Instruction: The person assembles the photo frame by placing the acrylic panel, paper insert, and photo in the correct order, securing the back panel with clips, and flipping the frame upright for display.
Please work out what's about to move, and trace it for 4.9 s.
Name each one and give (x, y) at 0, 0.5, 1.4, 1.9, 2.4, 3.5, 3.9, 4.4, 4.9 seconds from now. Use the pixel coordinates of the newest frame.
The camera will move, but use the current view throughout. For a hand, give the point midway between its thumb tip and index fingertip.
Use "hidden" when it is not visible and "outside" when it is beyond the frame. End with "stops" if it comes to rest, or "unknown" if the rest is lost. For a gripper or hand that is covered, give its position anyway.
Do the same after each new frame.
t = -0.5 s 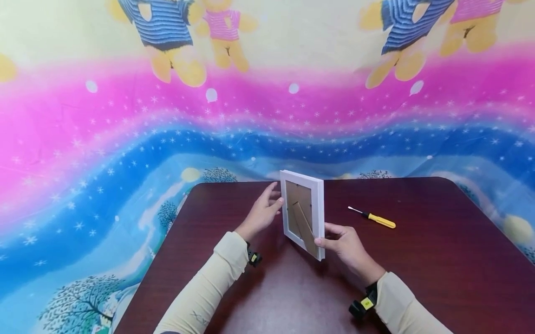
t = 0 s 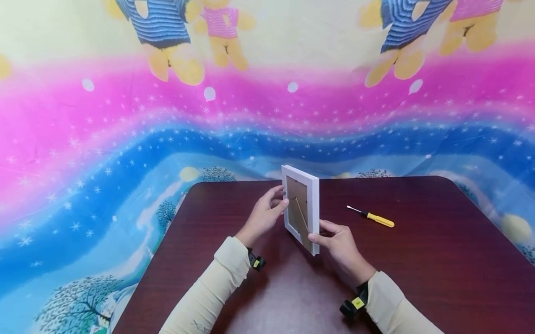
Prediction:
left hand: (289, 193) (305, 197) (314, 200) (317, 200) (315, 199) (308, 197) (305, 197) (300, 195) (297, 193)
right hand: (313, 228) (311, 226) (310, 223) (311, 222) (309, 222) (301, 224) (300, 223) (302, 224) (311, 222)

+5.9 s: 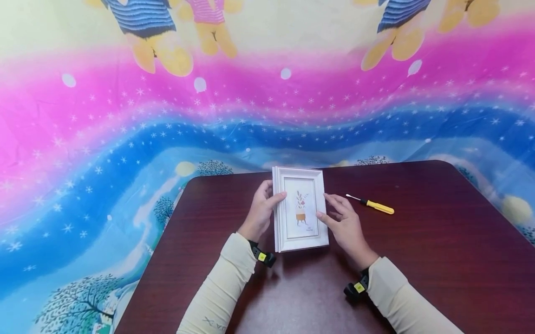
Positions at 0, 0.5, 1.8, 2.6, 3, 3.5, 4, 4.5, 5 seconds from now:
left hand: (287, 188) (283, 188) (281, 190) (279, 197) (280, 202) (278, 195) (278, 195) (275, 189) (277, 187)

